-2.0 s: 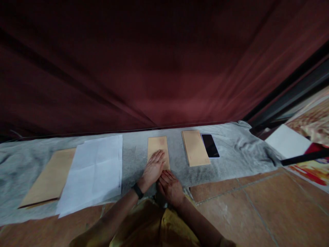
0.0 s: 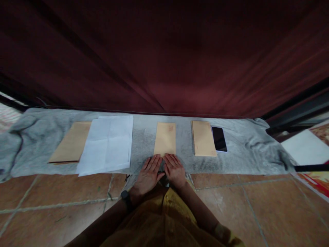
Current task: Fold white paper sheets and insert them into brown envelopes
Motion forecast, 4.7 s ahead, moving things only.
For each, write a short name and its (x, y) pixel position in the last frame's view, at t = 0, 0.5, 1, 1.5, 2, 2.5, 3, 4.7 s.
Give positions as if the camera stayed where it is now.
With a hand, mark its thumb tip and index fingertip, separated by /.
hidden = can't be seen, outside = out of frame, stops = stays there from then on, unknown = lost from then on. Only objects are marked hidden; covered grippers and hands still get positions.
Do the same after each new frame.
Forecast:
left hand: (162, 173)/(162, 160) (162, 172)/(162, 159) (165, 171)/(167, 159) (165, 174)/(165, 159) (163, 174)/(161, 159) (157, 165)/(158, 158) (158, 155)/(157, 154) (159, 156)/(156, 155)
right hand: (165, 166)/(162, 157) (175, 167)/(172, 157) (168, 169)/(166, 158) (168, 170)/(167, 159) (171, 171)/(170, 160) (171, 170)/(171, 159) (171, 170)/(171, 159) (179, 164)/(173, 162)

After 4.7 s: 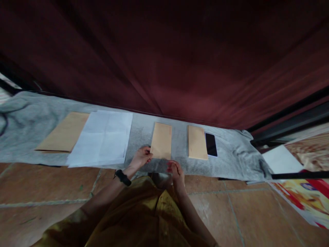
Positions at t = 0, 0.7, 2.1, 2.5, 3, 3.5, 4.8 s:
left hand: (155, 155)/(152, 154) (157, 161)/(160, 156) (159, 168)/(162, 159) (160, 170)/(163, 160) (159, 171)/(163, 161) (153, 170)/(157, 159) (159, 167)/(163, 159)
right hand: (173, 164)/(168, 162) (164, 168)/(161, 159) (161, 168)/(163, 157) (164, 169)/(166, 158) (163, 169)/(161, 158) (163, 170)/(164, 159) (167, 158)/(165, 152)

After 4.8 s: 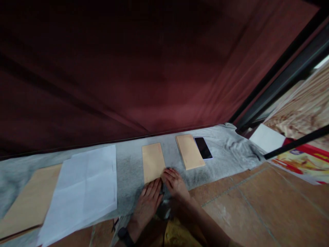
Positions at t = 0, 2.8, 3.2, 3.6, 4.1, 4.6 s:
left hand: (160, 194)/(162, 183) (163, 198)/(164, 183) (163, 196)/(164, 184) (162, 198)/(162, 184) (156, 182)/(154, 170) (155, 162)/(147, 154)

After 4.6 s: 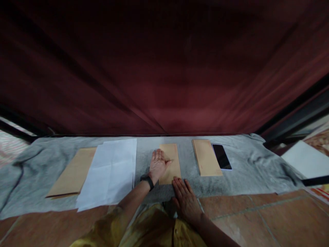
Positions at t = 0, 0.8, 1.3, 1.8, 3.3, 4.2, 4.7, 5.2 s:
left hand: (170, 161)/(163, 152) (166, 162)/(160, 152) (174, 203)/(172, 185) (172, 201)/(170, 183) (169, 202)/(170, 184) (166, 200)/(166, 182) (165, 194)/(164, 178) (167, 175)/(165, 175)
right hand: (175, 197)/(172, 183) (175, 197)/(172, 183) (175, 198)/(173, 183) (180, 195)/(176, 182) (176, 198)/(172, 184) (181, 178)/(181, 179) (178, 177)/(181, 178) (180, 174)/(181, 176)

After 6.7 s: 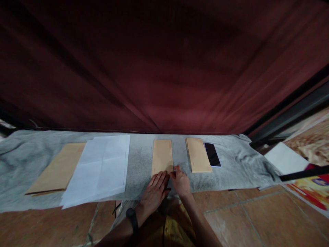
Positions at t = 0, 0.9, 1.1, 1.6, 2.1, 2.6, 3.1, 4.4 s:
brown envelope: (162, 158) (163, 157) (163, 157) (163, 157) (163, 157) (163, 157) (163, 157) (157, 146)
left hand: (167, 190)/(169, 177) (166, 195)/(164, 180) (167, 194)/(166, 178) (163, 194)/(162, 179) (170, 195)/(171, 177) (166, 195)/(169, 180) (164, 196)/(164, 179) (154, 157)/(154, 162)
right hand: (173, 173)/(174, 169) (173, 188)/(169, 178) (173, 188)/(170, 177) (172, 188)/(170, 177) (173, 188)/(170, 178) (173, 189)/(170, 178) (173, 188)/(169, 177) (170, 170)/(168, 165)

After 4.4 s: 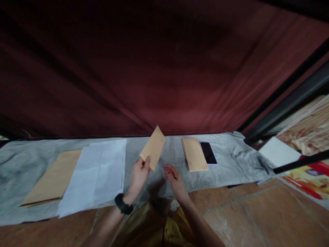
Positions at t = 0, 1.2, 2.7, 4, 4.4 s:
brown envelope: (153, 148) (163, 160) stops
left hand: (151, 158)/(151, 163) (166, 197)/(166, 181) (158, 199)/(156, 180) (158, 195)/(164, 182) (157, 195)/(164, 182)

